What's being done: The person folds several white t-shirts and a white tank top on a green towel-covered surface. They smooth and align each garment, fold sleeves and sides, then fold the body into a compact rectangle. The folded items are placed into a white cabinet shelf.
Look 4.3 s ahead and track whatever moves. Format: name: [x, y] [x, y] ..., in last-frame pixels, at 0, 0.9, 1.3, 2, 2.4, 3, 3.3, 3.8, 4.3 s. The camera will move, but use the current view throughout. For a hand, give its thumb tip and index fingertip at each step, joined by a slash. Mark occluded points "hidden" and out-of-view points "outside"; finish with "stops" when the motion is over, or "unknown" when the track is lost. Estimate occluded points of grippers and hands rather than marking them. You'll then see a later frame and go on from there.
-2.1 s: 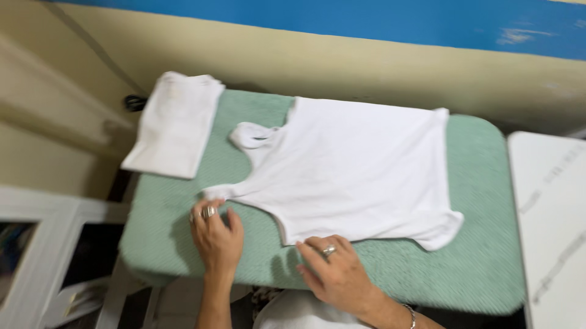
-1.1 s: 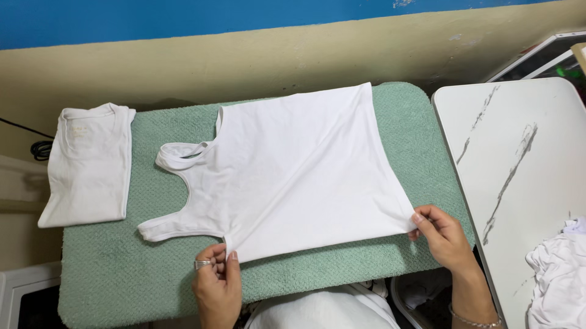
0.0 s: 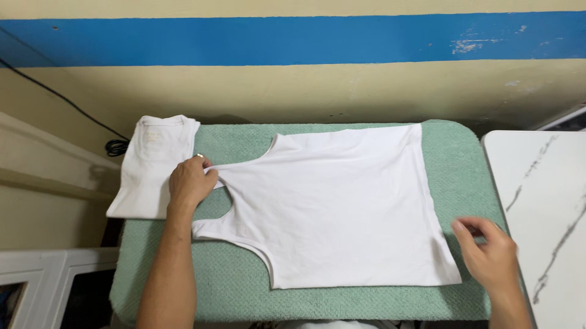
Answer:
white tank top: [334, 208] [321, 211] [322, 208] [327, 201] [328, 201] [326, 202] [330, 201] [330, 198] [318, 195]
left hand: [210, 171]/[205, 167] [265, 131]/[261, 132] [260, 131]/[252, 126] [194, 178]/[189, 169] [192, 178]/[191, 172] [186, 166]/[180, 158] [186, 209]/[165, 212] [184, 223]/[176, 215] [269, 266]/[254, 253]
right hand: [458, 226]/[462, 221] [412, 121]/[413, 125] [408, 125]/[419, 120] [404, 147]/[414, 147] [405, 147]/[414, 146] [405, 145]/[413, 146] [406, 174]/[422, 167] [428, 233]/[440, 232] [427, 247]/[439, 243]

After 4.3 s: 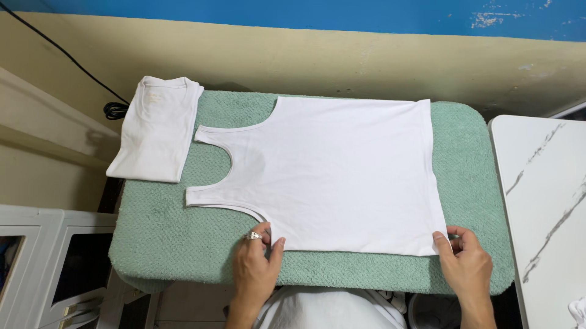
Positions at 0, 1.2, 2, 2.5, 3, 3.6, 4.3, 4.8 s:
white tank top: [331, 175] [340, 177] [340, 177] [340, 177] [340, 177] [331, 163] stops
left hand: [280, 240]/[266, 226] [277, 190]/[257, 161] [268, 135]/[251, 111] [253, 198]/[245, 172] [269, 252]/[278, 236] [278, 175]/[269, 184] [280, 172]/[271, 179] [343, 191]/[338, 166]
right hand: [438, 236]/[449, 234] [391, 231]/[403, 205] [411, 124]/[431, 106] [433, 208]/[452, 188] [442, 268]/[443, 243] [432, 196]/[434, 191] [438, 186]/[439, 192] [353, 196]/[355, 178]

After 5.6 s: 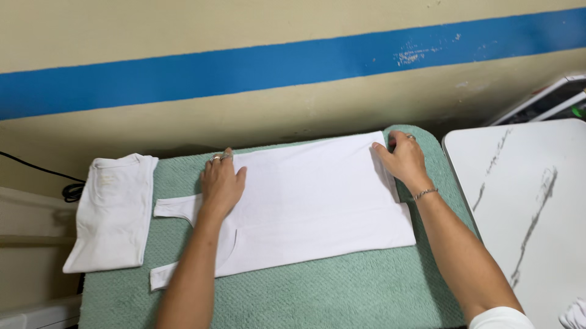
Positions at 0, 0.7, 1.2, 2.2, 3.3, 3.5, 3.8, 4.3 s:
white tank top: [293, 206] [296, 201] [295, 221] [294, 218] [292, 216] stops
left hand: [244, 168]/[228, 151] [237, 156]/[233, 155] [234, 216]/[235, 210] [235, 189]/[223, 183] [278, 192]/[266, 171] [245, 193]/[225, 173] [211, 195]/[187, 179] [299, 215]/[287, 197]
right hand: [377, 147]/[392, 138] [377, 133]/[382, 131] [395, 197]/[391, 191] [391, 166]/[399, 156] [295, 199]/[301, 171] [354, 182]/[369, 157] [385, 179]/[402, 161] [383, 185]/[403, 181]

